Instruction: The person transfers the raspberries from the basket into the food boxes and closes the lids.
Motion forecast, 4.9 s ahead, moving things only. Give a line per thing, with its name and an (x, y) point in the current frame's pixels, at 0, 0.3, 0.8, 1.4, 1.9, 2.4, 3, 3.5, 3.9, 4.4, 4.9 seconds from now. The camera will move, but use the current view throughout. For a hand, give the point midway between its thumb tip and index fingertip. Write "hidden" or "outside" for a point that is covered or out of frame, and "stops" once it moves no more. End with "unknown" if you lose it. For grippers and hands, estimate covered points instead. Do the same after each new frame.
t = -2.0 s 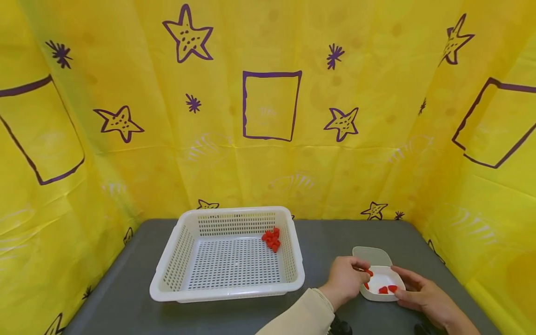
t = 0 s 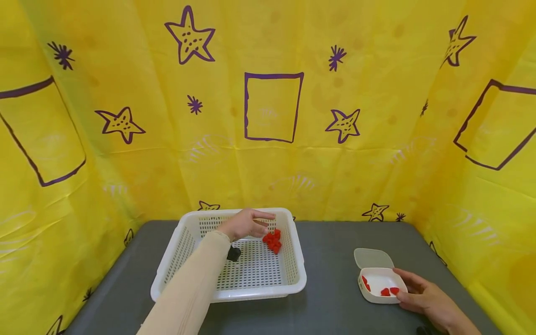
red raspberry: hidden hidden (264, 239) (261, 242) (257, 246) (263, 227) (319, 222) (366, 255) (369, 275) (372, 279) (381, 280)
left hand: (269, 227) (265, 239) (262, 244) (258, 248) (254, 250) (261, 227) (319, 223) (365, 256) (370, 279) (373, 280) (382, 276)

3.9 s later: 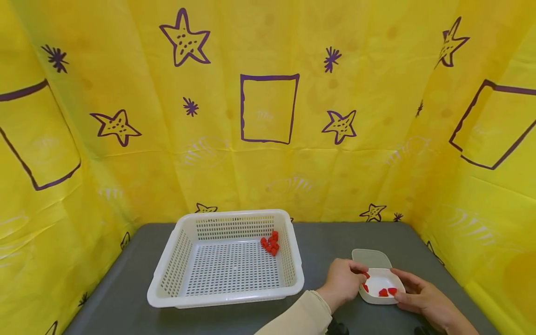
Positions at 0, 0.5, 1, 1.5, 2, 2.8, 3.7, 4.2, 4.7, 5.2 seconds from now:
red raspberry: (367, 275) (370, 280) (379, 281) (384, 280) stops
red raspberry: hidden hidden hidden hidden (263, 242) (262, 243) (257, 245) (264, 229) (291, 219) (329, 228)
left hand: (367, 279) (371, 281) (379, 276) (351, 224) (272, 223) (259, 244) (254, 249) (262, 231) (288, 221) (330, 231)

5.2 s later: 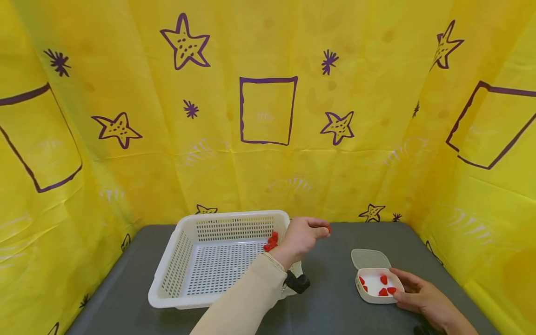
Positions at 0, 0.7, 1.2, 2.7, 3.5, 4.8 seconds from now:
red raspberry: (328, 228) (368, 274) (370, 279) stops
red raspberry: hidden hidden hidden hidden (257, 245) (255, 219)
left hand: (329, 230) (370, 275) (374, 282) (269, 243) (255, 251) (254, 219)

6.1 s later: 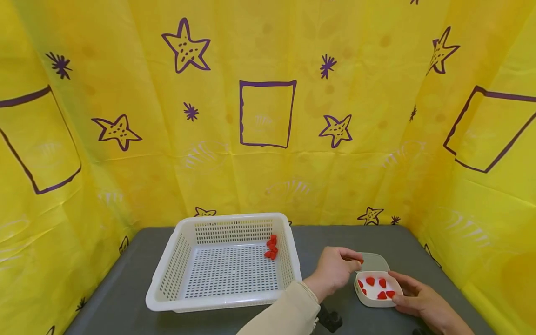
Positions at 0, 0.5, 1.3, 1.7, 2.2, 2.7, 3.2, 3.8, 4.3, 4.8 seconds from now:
red raspberry: (360, 263) (367, 286) stops
red raspberry: (267, 255) (267, 255) (267, 255) (265, 253) (263, 251) (261, 249) (261, 247) (259, 247) (264, 236) (288, 226)
left hand: (362, 265) (375, 290) (370, 235) (310, 208) (276, 249) (261, 244) (260, 249) (258, 249) (261, 241) (286, 232)

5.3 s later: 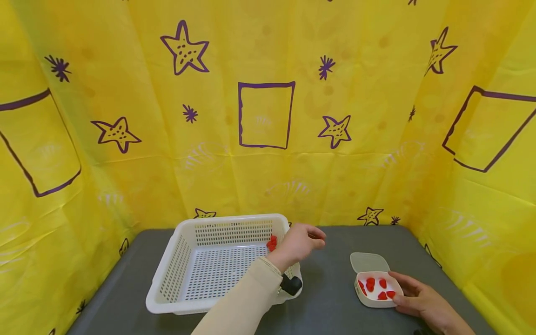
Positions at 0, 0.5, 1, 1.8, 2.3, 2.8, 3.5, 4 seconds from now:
red raspberry: (323, 241) (352, 254) (368, 274) (374, 294) stops
left hand: (324, 244) (353, 254) (370, 278) (379, 274) (349, 222) (282, 239) (266, 255) (254, 247)

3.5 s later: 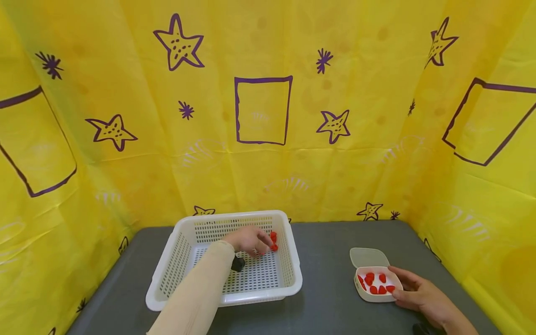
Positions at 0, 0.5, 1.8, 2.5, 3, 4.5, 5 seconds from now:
red raspberry: hidden (256, 249) (262, 225) (308, 218) (352, 245) (366, 285) (366, 285)
left hand: (265, 252) (253, 244) (260, 226) (308, 219) (352, 245) (353, 219) (276, 233)

